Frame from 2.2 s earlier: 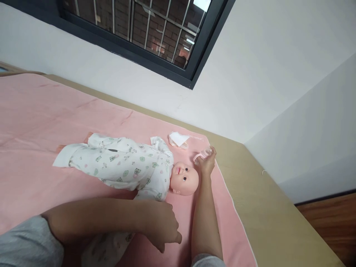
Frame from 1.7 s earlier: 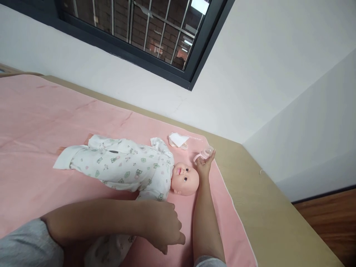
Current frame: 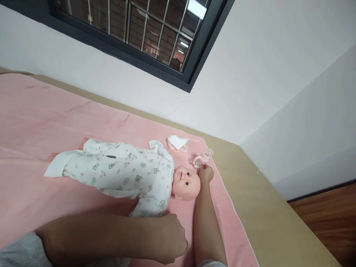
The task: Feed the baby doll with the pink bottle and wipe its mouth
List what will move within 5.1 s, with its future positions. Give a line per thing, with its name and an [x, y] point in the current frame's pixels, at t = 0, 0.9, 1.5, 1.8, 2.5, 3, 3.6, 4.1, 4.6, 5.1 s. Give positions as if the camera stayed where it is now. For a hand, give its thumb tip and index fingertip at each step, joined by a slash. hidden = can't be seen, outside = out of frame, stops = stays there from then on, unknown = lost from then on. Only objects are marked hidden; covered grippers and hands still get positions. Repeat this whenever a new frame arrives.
pink baby bottle: [200, 159] [200, 159] [200, 159] [200, 159] [200, 159] [200, 160] [201, 160] [202, 157] [197, 147] [174, 153]
clear bottle cap: [209, 154] [209, 154] [209, 154] [209, 154] [209, 154] [209, 154] [209, 155] [210, 153] [215, 141] [190, 144]
left hand: [172, 256]/[169, 251] [173, 255]/[170, 250] [174, 254]/[170, 251] [173, 253]/[170, 251] [173, 256]/[169, 254] [171, 263]/[168, 257] outside/[168, 252] [177, 220]/[183, 214] [177, 157]/[182, 152] [175, 161]/[181, 137]
right hand: [204, 168]/[202, 165] [204, 167]/[203, 164] [205, 166]/[203, 164] [203, 167]/[202, 165] [204, 167]/[202, 165] [210, 165]/[212, 158] [203, 152]/[213, 150] [205, 151]/[213, 148] [209, 144]/[217, 134] [184, 152]/[191, 133]

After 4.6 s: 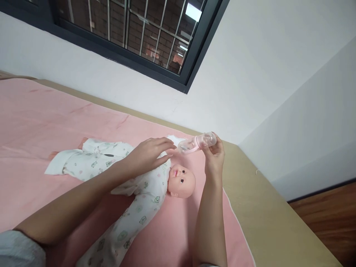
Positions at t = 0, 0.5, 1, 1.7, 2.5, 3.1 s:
pink baby bottle: [192, 145] [168, 150] [163, 151] [161, 152] [160, 154] [160, 148]
clear bottle cap: [209, 139] [183, 141] [178, 145] [177, 148] [175, 152] [187, 145]
left hand: [171, 153]/[176, 149] [169, 157]/[175, 134] [165, 155]/[173, 146] [159, 157]/[171, 148] [157, 156]/[167, 151] [155, 153]/[164, 144]
right hand: [202, 141]/[211, 132] [176, 148]/[184, 130] [171, 147]/[179, 133] [171, 150]/[177, 138] [169, 154]/[173, 143] [182, 147]/[188, 137]

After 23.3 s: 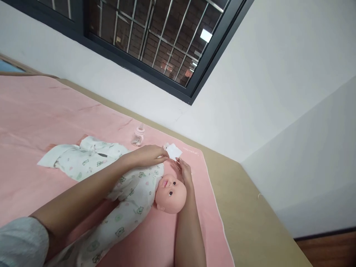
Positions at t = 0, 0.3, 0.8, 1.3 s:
white tissue: [174, 152] [176, 160] [170, 161] [168, 163]
left hand: [167, 157]/[168, 161] [163, 157]/[169, 157] [167, 156]/[175, 146] [166, 165]/[165, 162]
right hand: [179, 158]/[177, 158] [184, 157]/[186, 157] [178, 156]/[175, 151] [180, 157]/[174, 152]

